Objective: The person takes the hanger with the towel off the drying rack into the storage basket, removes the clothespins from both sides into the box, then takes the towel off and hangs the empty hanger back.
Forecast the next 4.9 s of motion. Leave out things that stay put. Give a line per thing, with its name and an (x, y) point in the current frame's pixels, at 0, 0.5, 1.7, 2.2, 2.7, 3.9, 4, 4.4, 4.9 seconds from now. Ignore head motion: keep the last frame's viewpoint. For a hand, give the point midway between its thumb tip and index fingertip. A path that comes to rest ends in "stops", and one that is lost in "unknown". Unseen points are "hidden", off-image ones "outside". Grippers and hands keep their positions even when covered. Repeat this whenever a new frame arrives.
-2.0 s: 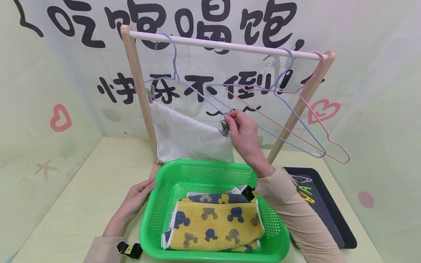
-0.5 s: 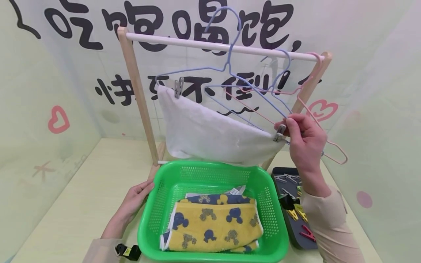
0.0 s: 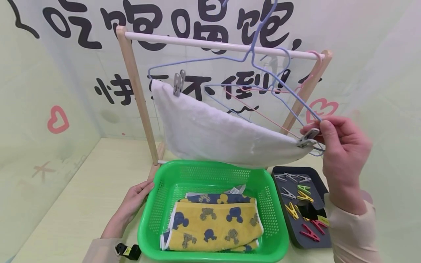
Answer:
light blue wire hanger: (250, 61) (274, 48) (258, 97) (231, 137) (218, 159) (214, 166) stops
white towel: (217, 134) (223, 133) (217, 183) (213, 194) (211, 197) stops
gray clothespin: (308, 139) (332, 142) (315, 171) (285, 194) (273, 202) (272, 203) (273, 202) (272, 203) (272, 200)
gray clothespin: (179, 83) (180, 74) (174, 123) (176, 160) (168, 188) (166, 198) (166, 198) (165, 201) (166, 202)
left hand: (150, 181) (150, 181) (150, 181) (150, 181) (145, 178) (145, 193) (145, 194) (149, 194) (151, 195)
right hand: (312, 120) (339, 120) (311, 152) (276, 172) (261, 184) (258, 187) (258, 186) (257, 187) (263, 183)

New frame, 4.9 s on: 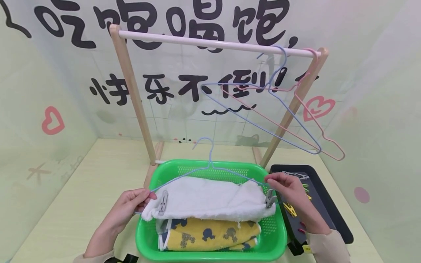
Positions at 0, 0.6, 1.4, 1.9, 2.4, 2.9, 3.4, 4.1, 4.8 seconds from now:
gray clothespin: (270, 199) (269, 196) (296, 182) (311, 200) (311, 202) (310, 208) stops
right hand: (261, 182) (264, 193) (292, 181) (309, 201) (309, 205) (309, 211) (310, 212) (288, 184) (206, 190)

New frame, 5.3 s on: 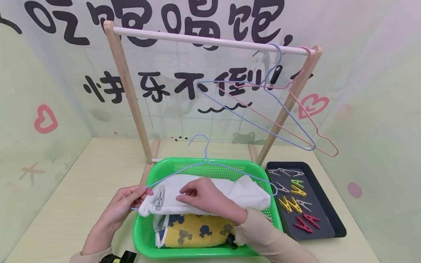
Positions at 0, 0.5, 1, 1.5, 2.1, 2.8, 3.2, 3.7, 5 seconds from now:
white towel: (224, 190) (217, 190) (217, 191) (215, 191) (199, 198) (202, 197) (204, 196) stops
gray clothespin: (160, 197) (160, 199) (159, 201) (159, 201) (209, 185) (292, 187) (308, 200) (316, 210) (317, 212)
right hand: (173, 197) (158, 196) (155, 193) (155, 190) (205, 176) (289, 180) (306, 195) (311, 204) (262, 190)

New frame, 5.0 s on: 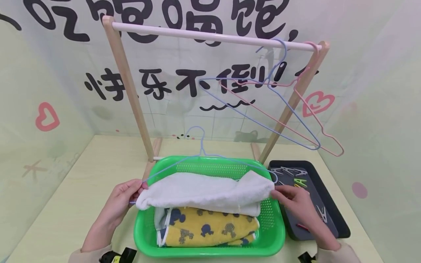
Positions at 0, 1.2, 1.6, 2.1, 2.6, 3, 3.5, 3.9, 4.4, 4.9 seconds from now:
light blue wire hanger: (202, 155) (186, 143) (186, 142) (186, 143) (182, 136) (181, 136) (182, 137) (185, 138) (177, 133) (176, 136)
left hand: (140, 186) (120, 175) (120, 176) (119, 175) (115, 171) (114, 171) (117, 173) (120, 174) (113, 172) (113, 173)
right hand: (265, 190) (255, 230) (248, 211) (240, 191) (240, 217) (247, 237) (236, 190) (226, 186) (242, 217) (246, 223)

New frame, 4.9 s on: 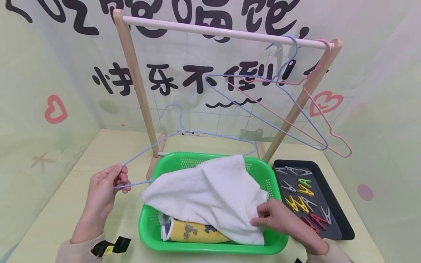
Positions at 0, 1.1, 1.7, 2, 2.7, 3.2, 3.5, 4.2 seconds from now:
light blue wire hanger: (182, 132) (185, 133) (189, 136) (196, 141) (208, 152) (213, 143) (229, 118) (257, 66)
white towel: (210, 197) (211, 201) (210, 206) stops
left hand: (120, 167) (122, 167) (123, 170) (128, 172) (139, 177) (140, 171) (137, 167) (150, 173)
right hand: (250, 221) (244, 208) (248, 187) (261, 167) (257, 175) (270, 169) (286, 156) (300, 120)

